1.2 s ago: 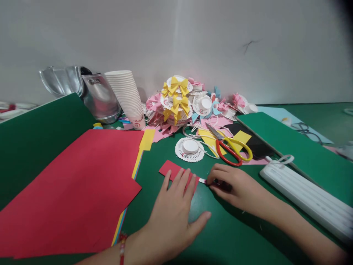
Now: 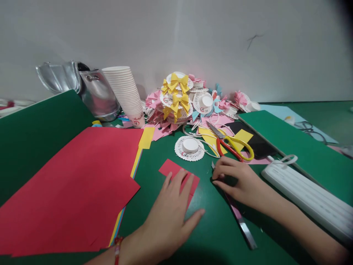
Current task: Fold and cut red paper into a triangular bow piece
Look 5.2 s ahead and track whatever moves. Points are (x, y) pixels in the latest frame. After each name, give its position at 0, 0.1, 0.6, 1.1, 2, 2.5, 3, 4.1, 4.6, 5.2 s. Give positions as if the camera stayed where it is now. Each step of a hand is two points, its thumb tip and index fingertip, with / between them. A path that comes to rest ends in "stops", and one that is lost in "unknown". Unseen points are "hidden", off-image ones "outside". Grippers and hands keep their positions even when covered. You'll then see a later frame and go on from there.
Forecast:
red folded paper triangle: (191, 188) (188, 192) (186, 190) (184, 176) (189, 184) (189, 199) (193, 199) (192, 198) (192, 198) (202, 204)
pink craft knife: (234, 207) (233, 205) (232, 197) (219, 194) (217, 193) (219, 194) (222, 194) (216, 185) (216, 183) (221, 187)
left hand: (202, 211)/(195, 177) (195, 199)/(189, 173) (190, 191)/(190, 180) (187, 185)/(192, 188) (196, 205)/(199, 200) (194, 227)/(199, 193) (204, 236)/(203, 194) (200, 238)/(202, 193) (204, 246)/(203, 192) (209, 259)/(213, 200)
right hand: (217, 181)/(218, 184) (216, 183)/(220, 182) (213, 186)/(217, 185) (215, 198)/(217, 197) (213, 195)/(211, 196) (219, 194)/(215, 197) (225, 195)/(221, 198) (212, 185)/(208, 188) (210, 183)/(206, 186) (220, 188)/(216, 193)

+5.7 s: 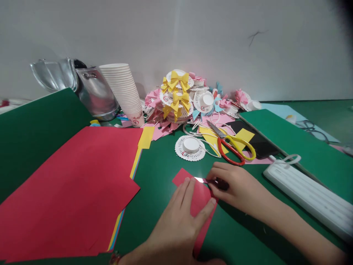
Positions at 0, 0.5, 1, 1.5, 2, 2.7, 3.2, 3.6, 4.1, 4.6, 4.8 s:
red folded paper triangle: (202, 203) (202, 208) (202, 208) (201, 209) (201, 208) (201, 209) (201, 208) (201, 208) (201, 209) (202, 211) (201, 215)
pink craft knife: (217, 183) (211, 180) (209, 177) (207, 176) (209, 177) (208, 177) (208, 175) (207, 175) (211, 174) (220, 176) (224, 173)
left hand: (213, 263)/(216, 201) (211, 256)/(203, 188) (201, 238)/(197, 186) (200, 235)/(197, 186) (198, 233)/(196, 188) (199, 236)/(195, 191) (198, 238)/(196, 191) (199, 237)/(196, 192) (196, 216)/(191, 189) (190, 191)/(191, 188) (186, 186)/(194, 181)
right hand: (213, 183)/(209, 187) (206, 179)/(203, 183) (203, 177)/(200, 180) (201, 175)/(198, 178) (203, 177)/(200, 179) (203, 176)/(199, 179) (203, 175)/(198, 178) (203, 174)/(199, 176) (206, 174)/(202, 176) (215, 176)/(212, 177) (217, 171)/(214, 171)

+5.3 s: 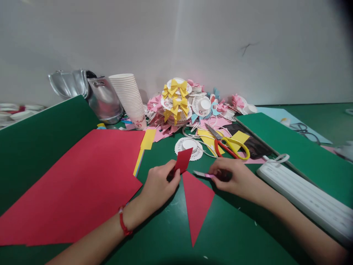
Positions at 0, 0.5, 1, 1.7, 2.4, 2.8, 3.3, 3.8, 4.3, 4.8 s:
red folded paper triangle: (197, 204) (197, 208) (198, 208) (197, 207) (197, 206) (197, 206) (197, 206) (196, 207) (198, 213) (194, 208)
red paper strip: (183, 161) (198, 188) (197, 189) (196, 188) (195, 184) (197, 181) (197, 182) (196, 186) (187, 185) (162, 154)
pink craft knife: (217, 177) (206, 174) (204, 174) (203, 173) (204, 170) (212, 173) (212, 173) (212, 173) (212, 173) (216, 171)
red and yellow scissors: (226, 144) (226, 144) (226, 144) (226, 144) (226, 144) (225, 144) (217, 146) stops
small yellow paper rectangle: (238, 139) (238, 139) (238, 139) (238, 139) (238, 139) (236, 138) (232, 136) (218, 132) stops
left hand: (177, 170)/(176, 178) (186, 195)/(188, 184) (184, 210)/(187, 181) (184, 208)/(187, 181) (179, 182)/(187, 178) (180, 181)/(190, 176) (178, 182)/(188, 176) (179, 182)/(187, 175) (172, 172)/(181, 168) (152, 159)/(148, 170)
right hand: (214, 178)/(210, 179) (199, 174)/(194, 175) (198, 174)/(191, 175) (195, 173)/(190, 173) (207, 165)/(201, 164) (245, 144)/(242, 139) (234, 154)/(226, 144) (227, 147)/(220, 138) (253, 142)/(243, 134) (192, 193)/(194, 169)

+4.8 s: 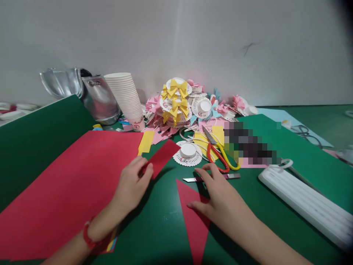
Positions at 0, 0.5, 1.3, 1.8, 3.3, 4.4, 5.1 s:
red folded paper triangle: (194, 217) (195, 224) (195, 217) (192, 210) (201, 205) (202, 206) (199, 213)
red paper strip: (161, 159) (111, 153) (105, 162) stops
pink craft knife: (217, 177) (212, 170) stops
left hand: (150, 165)/(146, 177) (105, 157)/(97, 169) (185, 184)/(193, 179) (180, 186)/(189, 183) (184, 195)/(187, 174) (193, 201)/(189, 178) (189, 195)/(193, 187)
right hand: (192, 201)/(194, 174) (185, 207)/(180, 187) (195, 206)/(193, 193) (196, 205)/(191, 183) (261, 134)/(252, 129) (263, 140)/(255, 137) (198, 199)/(193, 193)

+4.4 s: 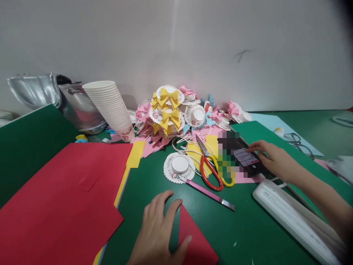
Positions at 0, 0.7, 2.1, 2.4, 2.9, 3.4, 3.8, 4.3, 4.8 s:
red folded paper triangle: (194, 241) (190, 254) (193, 232) (193, 230) (182, 216) (176, 218) (174, 210) (176, 213) (177, 237)
left hand: (185, 231)/(181, 203) (180, 225)/(185, 217) (162, 183)/(161, 180) (180, 207)/(176, 183) (166, 200)/(168, 198) (160, 220)/(168, 203) (171, 226)/(176, 212) (166, 221)/(155, 217) (171, 234)/(153, 204)
right hand: (258, 154)/(250, 151) (190, 231)/(185, 221) (199, 205)/(214, 229) (200, 205)/(212, 226) (203, 202)/(198, 200) (198, 219)/(190, 207) (190, 220)/(186, 222) (185, 222)/(188, 219) (187, 222)/(191, 213)

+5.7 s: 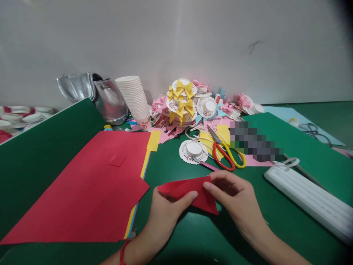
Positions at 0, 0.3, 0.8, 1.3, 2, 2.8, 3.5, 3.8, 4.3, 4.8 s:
red folded paper triangle: (196, 192) (196, 193) (196, 195) (185, 192) (176, 200) (185, 180) (197, 163) (197, 163) (188, 175) (197, 199)
left hand: (196, 193)/(188, 185) (196, 192)/(186, 183) (196, 192)/(188, 184) (184, 176)/(179, 188) (164, 164)/(169, 168) (178, 170)/(178, 181) (186, 180)/(185, 180) (187, 181)/(185, 190) (180, 169)/(177, 183) (191, 187)/(191, 195)
right hand: (203, 184)/(206, 183) (205, 182)/(206, 183) (205, 182)/(205, 183) (200, 183)/(204, 191) (191, 196)/(195, 203) (197, 182)/(199, 187) (211, 170)/(211, 172) (213, 169)/(213, 170) (200, 181)/(204, 188) (202, 185)/(203, 189)

